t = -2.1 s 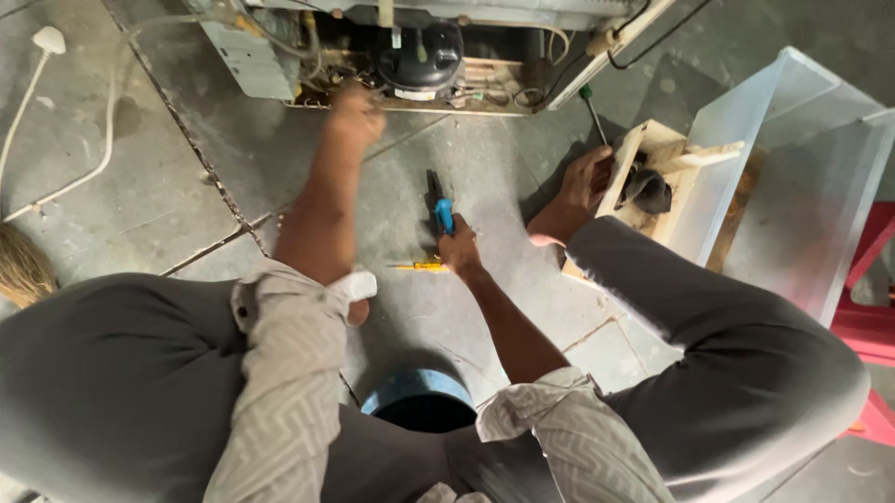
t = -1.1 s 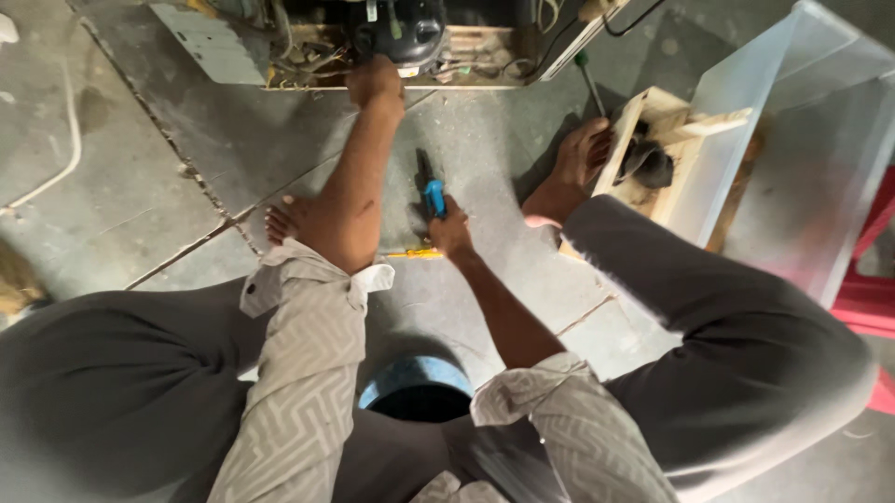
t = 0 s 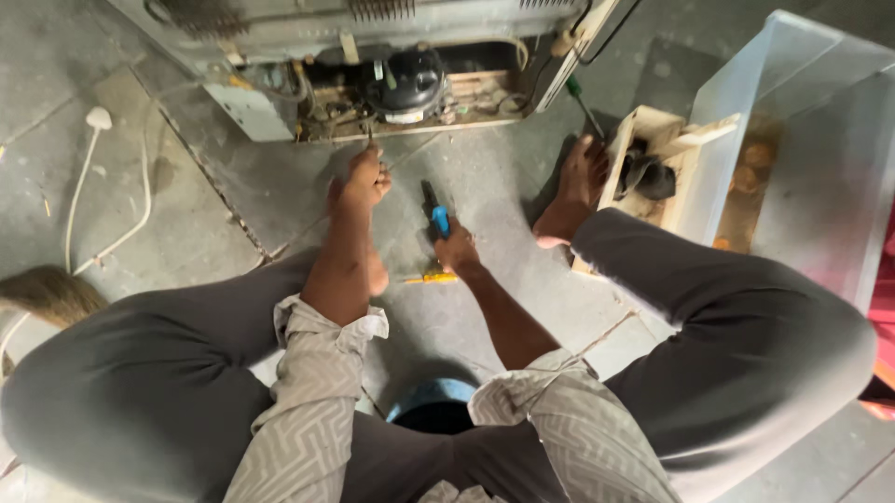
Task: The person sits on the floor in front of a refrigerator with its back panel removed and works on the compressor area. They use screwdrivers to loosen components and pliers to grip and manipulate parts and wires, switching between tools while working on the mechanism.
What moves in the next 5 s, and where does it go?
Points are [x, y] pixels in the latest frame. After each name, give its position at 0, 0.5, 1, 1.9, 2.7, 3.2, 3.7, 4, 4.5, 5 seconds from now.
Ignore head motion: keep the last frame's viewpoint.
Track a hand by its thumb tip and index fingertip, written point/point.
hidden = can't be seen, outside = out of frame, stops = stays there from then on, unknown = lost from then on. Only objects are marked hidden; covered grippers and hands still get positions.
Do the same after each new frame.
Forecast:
left hand: [379, 134]/[388, 140] [386, 140]/[367, 119] [379, 146]/[365, 113] [374, 132]/[373, 141] [363, 124]/[363, 127] [363, 124]/[361, 128] [363, 125]/[363, 129] [360, 126]/[361, 127] [369, 128]/[369, 144] [363, 133]/[371, 157]

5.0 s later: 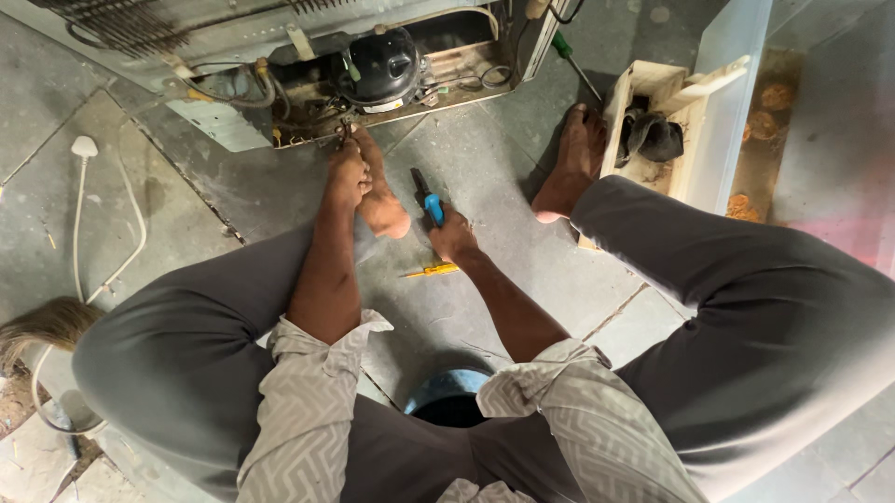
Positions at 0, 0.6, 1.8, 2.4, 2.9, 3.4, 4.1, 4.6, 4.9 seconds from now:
green-handled screwdriver: [345, 138] [343, 146] [353, 163] [370, 241] [359, 250] [348, 206] [328, 157] [346, 154] [344, 157]
blue-handled pliers: [432, 205] [429, 205] [422, 206] [421, 201] [423, 202] [425, 221] [413, 230] stops
left hand: [349, 126]/[361, 149] [352, 132]/[360, 156] [355, 156]/[359, 173] [379, 247]/[369, 251] [348, 269]/[356, 247] [338, 216]/[351, 203] [333, 179]/[335, 157] [358, 173]/[357, 150] [355, 184]/[350, 156]
right hand: [435, 224]/[438, 205] [414, 216]/[428, 198] [417, 227]/[428, 200] [402, 215]/[425, 185] [411, 218]/[432, 187] [421, 234]/[437, 202] [410, 257]/[428, 235] [409, 262]/[427, 242] [409, 262]/[427, 244]

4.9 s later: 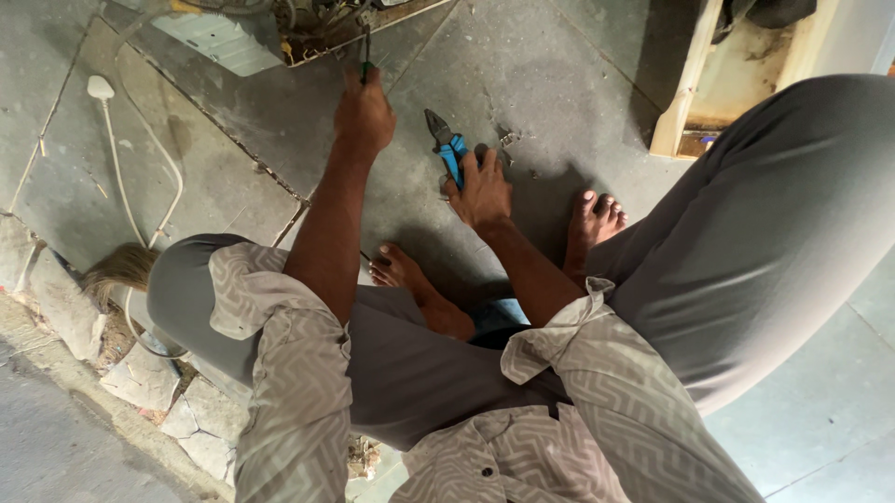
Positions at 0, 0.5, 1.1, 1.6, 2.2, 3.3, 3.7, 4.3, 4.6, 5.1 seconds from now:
green-handled screwdriver: [366, 67] [363, 68] [364, 62] [365, 63] [363, 53] [363, 46] [388, 108] [404, 160] stops
left hand: [382, 99]/[373, 65] [380, 103]/[371, 65] [381, 101]/[370, 62] [390, 111]/[373, 65] [390, 90]/[356, 39] [398, 70]/[376, 46] [412, 123]/[397, 112] [421, 129]/[406, 121] [414, 75]/[401, 68] [413, 19]/[385, 8]
right hand: [449, 183]/[467, 161] [450, 182]/[468, 160] [450, 183]/[468, 163] [451, 183]/[468, 162] [451, 182]/[469, 162] [451, 180]/[475, 152] [453, 173]/[475, 145] [466, 163]/[483, 137] [462, 144]/[487, 108] [489, 82]/[519, 59]

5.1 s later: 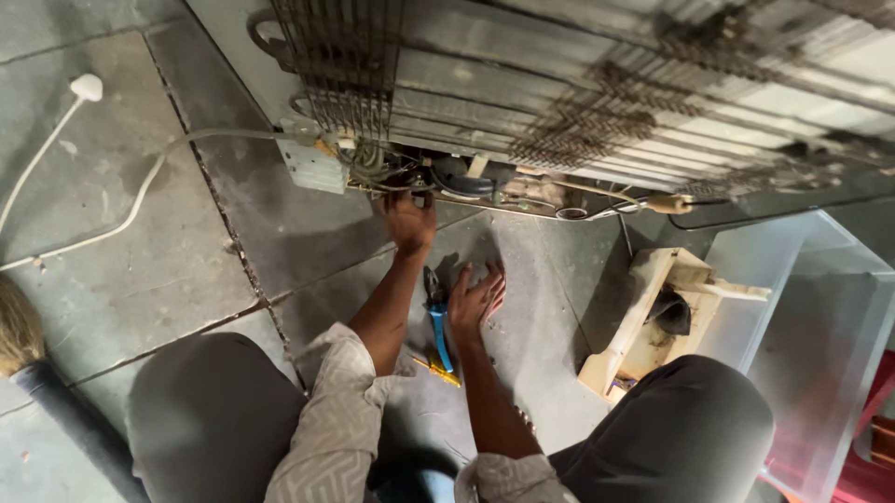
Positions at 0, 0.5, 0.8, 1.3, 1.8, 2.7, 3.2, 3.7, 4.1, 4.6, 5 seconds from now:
left hand: [428, 187]/[411, 168] [436, 205]/[415, 179] [424, 199]/[411, 181] [419, 183]/[403, 178] [408, 181]/[399, 172] [411, 180]/[398, 170] [405, 182]/[401, 180] [417, 183]/[402, 173] [403, 184]/[399, 187] [406, 181]/[392, 180] [419, 184]/[397, 186]
right hand: [466, 261]/[493, 255] [439, 269]/[472, 245] [434, 256]/[470, 242] [437, 264]/[466, 250] [433, 271]/[459, 253] [436, 265]/[458, 249] [436, 267]/[459, 253] [420, 263]/[434, 247] [421, 270]/[429, 251] [413, 266]/[425, 250] [394, 320]/[407, 307]

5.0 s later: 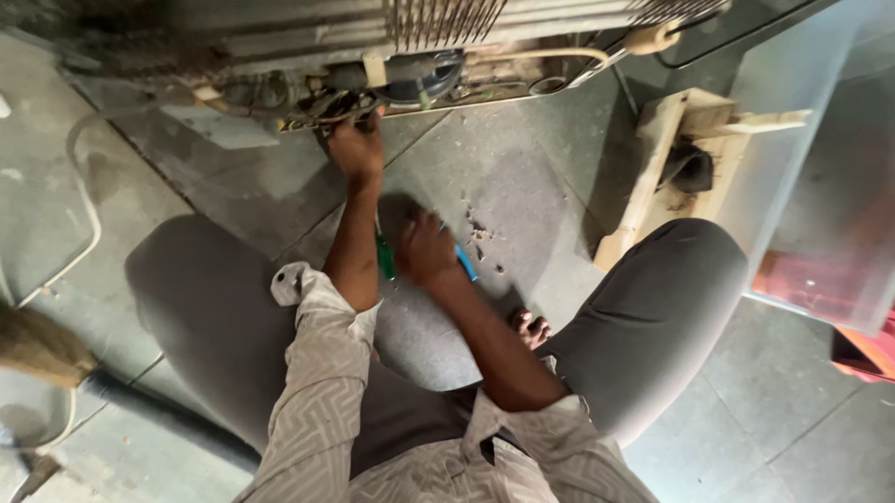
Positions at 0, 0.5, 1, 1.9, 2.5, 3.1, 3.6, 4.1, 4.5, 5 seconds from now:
green-handled screwdriver: [382, 243] [382, 243] [382, 243] [382, 243] [382, 243] [386, 261] [381, 232] [374, 193] [360, 182] [359, 173]
blue-handled pliers: [459, 256] [459, 256] [459, 256] [459, 256] [459, 256] [446, 254] [438, 247] [436, 240] stops
left hand: [381, 99]/[360, 109] [382, 94]/[371, 119] [386, 116]/[386, 136] [400, 92]/[373, 68] [395, 109]/[361, 71] [387, 181]/[334, 151] [385, 172]/[360, 168] [381, 138]/[365, 130] [369, 134]/[357, 111] [374, 137]/[362, 115]
right hand: [402, 250]/[412, 234] [438, 368]/[440, 366] [483, 368]/[486, 365] [453, 351]/[457, 346] [395, 321]/[400, 316] [409, 246]/[419, 239] [449, 234]/[450, 230] [446, 219]/[459, 191] [446, 222]/[459, 199] [449, 226]/[461, 207]

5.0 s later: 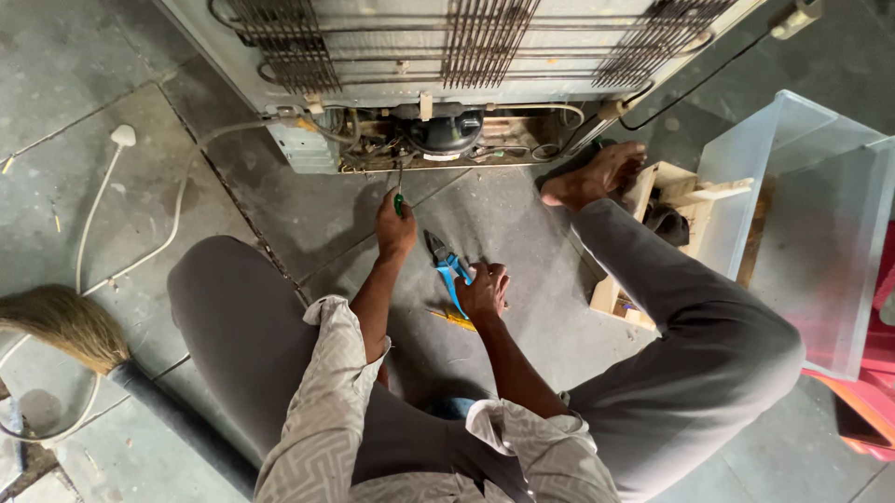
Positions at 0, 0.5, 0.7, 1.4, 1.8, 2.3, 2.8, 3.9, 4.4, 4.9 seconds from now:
blue-handled pliers: [449, 267] [449, 264] [449, 266] [453, 257] [475, 248] [477, 249] [470, 262] [454, 243] [458, 241] [464, 246]
left hand: [404, 194]/[397, 177] [407, 192]/[400, 173] [409, 193]/[400, 175] [423, 193]/[428, 194] [423, 189]/[429, 202] [423, 195]/[429, 204] [426, 193]/[426, 205] stops
right hand: [460, 279]/[472, 263] [462, 281]/[472, 264] [454, 280]/[472, 264] [458, 282]/[475, 255] [501, 266]/[495, 239] [499, 264]/[497, 242] [484, 276]/[487, 258] [470, 251]/[472, 233] [472, 251]/[475, 239] [480, 250]/[481, 238]

